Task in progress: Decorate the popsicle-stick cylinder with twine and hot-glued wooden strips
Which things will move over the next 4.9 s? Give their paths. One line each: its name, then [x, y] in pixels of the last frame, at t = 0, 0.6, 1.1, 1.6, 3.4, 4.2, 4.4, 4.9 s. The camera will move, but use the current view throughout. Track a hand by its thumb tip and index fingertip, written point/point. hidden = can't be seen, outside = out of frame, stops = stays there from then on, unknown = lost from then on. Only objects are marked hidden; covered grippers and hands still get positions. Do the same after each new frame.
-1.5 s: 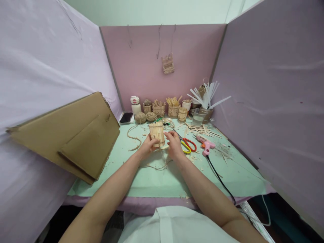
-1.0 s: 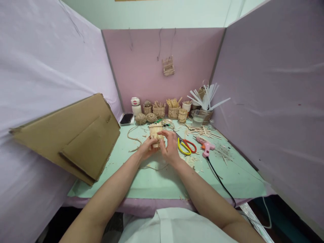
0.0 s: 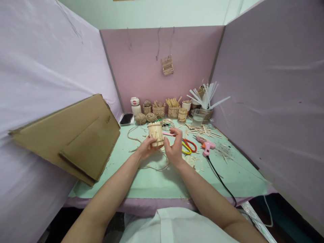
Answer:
popsicle-stick cylinder: [156, 134] [154, 132] [150, 131] [149, 131] [150, 131] [146, 132] [148, 131] [152, 133]
length of jute twine: [161, 169] [162, 170] [161, 170] [161, 170] [161, 170] [159, 159] [157, 156] [157, 155]
left hand: [157, 139]/[159, 133] [152, 132]/[156, 130] [152, 133]/[151, 131] [153, 133]/[151, 131] [155, 134]/[150, 131] [149, 132]/[148, 132] [151, 132]/[150, 131] [153, 136]/[156, 131]
right hand: [166, 138]/[169, 131] [168, 133]/[167, 135] [159, 145]/[159, 142] [162, 135]/[162, 137] [164, 136]/[165, 137] [177, 132]/[179, 134] [174, 130]/[175, 132] [164, 135]/[164, 136]

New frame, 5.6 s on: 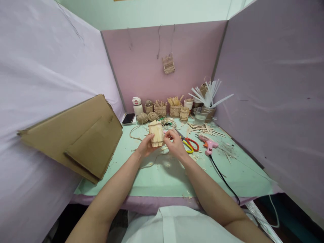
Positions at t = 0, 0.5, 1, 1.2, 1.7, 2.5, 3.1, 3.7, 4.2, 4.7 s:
popsicle-stick cylinder: [156, 134] [158, 133] [158, 135] [158, 135] [159, 134] [158, 136] [156, 136] [157, 136] [150, 131] [150, 131]
length of jute twine: [157, 155] [157, 156] [157, 156] [157, 156] [157, 156] [157, 155] [161, 152] [163, 152] [162, 158] [166, 162]
left hand: [155, 133]/[160, 132] [155, 132]/[162, 132] [153, 130]/[161, 129] [154, 131]/[162, 130] [159, 137]/[161, 132] [161, 138]/[161, 133] [163, 139]/[155, 131] [162, 138]/[156, 132] [151, 133]/[154, 129] [150, 133]/[155, 130]
right hand: [166, 138]/[166, 139] [165, 139]/[165, 140] [165, 140]/[164, 141] [166, 139]/[165, 140] [168, 137]/[168, 139] [164, 143]/[164, 145] [163, 137]/[163, 135] [180, 127]/[179, 130] [235, 145]/[227, 155] [211, 149]/[210, 150]

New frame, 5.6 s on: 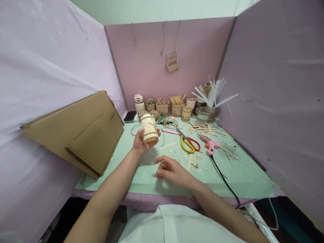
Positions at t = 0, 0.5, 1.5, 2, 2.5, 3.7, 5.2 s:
popsicle-stick cylinder: [149, 129] [146, 128] [153, 127] [157, 132] [158, 132] [159, 134] [161, 136]
length of jute twine: [156, 160] [153, 172] [158, 179] [160, 180] [176, 173] [171, 173] [171, 173]
pink hot glue gun: [210, 144] [210, 144] [210, 144] [210, 144] [211, 145] [184, 140] [181, 141]
left hand: [146, 128]/[155, 126] [139, 126]/[154, 125] [151, 129]/[157, 128] [161, 136]/[159, 130] [161, 136]/[160, 129] [164, 136]/[161, 131] [166, 140]/[162, 132]
right hand: [156, 172]/[154, 164] [156, 190]/[150, 180] [164, 175]/[162, 172] [166, 150]/[165, 152] [210, 142]/[213, 151] [180, 144]/[181, 143] [177, 144]/[177, 147]

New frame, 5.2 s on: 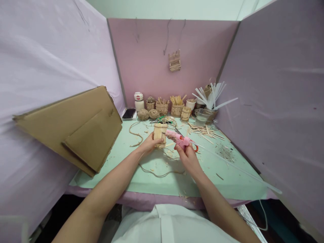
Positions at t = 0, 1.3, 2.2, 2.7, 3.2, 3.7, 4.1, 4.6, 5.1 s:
popsicle-stick cylinder: [160, 135] [160, 135] [157, 132] [157, 132] [155, 129] [158, 132] stops
pink hot glue gun: [181, 141] [181, 141] [211, 139] [210, 146] stops
left hand: [165, 140]/[161, 131] [165, 140]/[162, 132] [163, 136]/[158, 130] [163, 136]/[158, 130] stops
right hand: [176, 144]/[176, 147] [177, 145]/[176, 147] [206, 137]/[207, 139] [209, 144]/[211, 150] [160, 136]/[163, 135] [166, 135]/[165, 133] [166, 135]/[163, 135] [165, 135]/[164, 138] [165, 135]/[164, 138]

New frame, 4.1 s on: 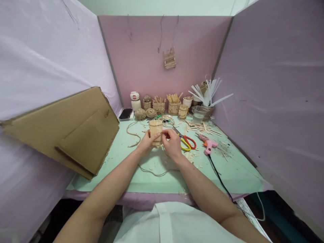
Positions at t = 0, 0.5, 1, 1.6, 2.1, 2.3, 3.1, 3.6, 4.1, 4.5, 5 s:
left hand: [161, 133]/[157, 128] [160, 131]/[157, 129] [160, 132]/[156, 129] [161, 134]/[156, 130] [164, 140]/[161, 131] [165, 140]/[163, 131] [167, 142]/[162, 132] [164, 138]/[163, 133] stops
right hand: [164, 134]/[161, 134] [162, 134]/[162, 137] [162, 134]/[162, 137] [163, 135]/[164, 135] [163, 135]/[167, 130] [163, 134]/[167, 129] [163, 134]/[169, 128] [165, 137]/[165, 128] [164, 138]/[162, 127] [165, 138]/[162, 129] [164, 138]/[160, 131]

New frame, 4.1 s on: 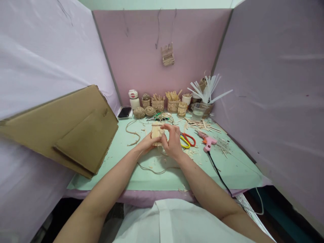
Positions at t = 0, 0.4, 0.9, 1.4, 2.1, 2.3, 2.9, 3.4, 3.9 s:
popsicle-stick cylinder: [157, 134] [157, 134] [157, 134] [157, 133] [158, 135] [158, 135] [160, 136] [156, 131] [147, 124]
left hand: [164, 137]/[163, 131] [164, 137]/[162, 132] [164, 137]/[162, 132] [163, 137]/[162, 131] [164, 138]/[163, 133] [164, 138]/[163, 133] [165, 141]/[165, 134] [156, 129]/[159, 130] [143, 122]/[150, 121]
right hand: [163, 135]/[161, 125] [164, 136]/[161, 127] [163, 136]/[159, 129] [166, 135]/[164, 127] [164, 135]/[162, 127] [166, 134]/[164, 127] [166, 133]/[166, 125] [170, 129]/[173, 125] [156, 136]/[157, 138]

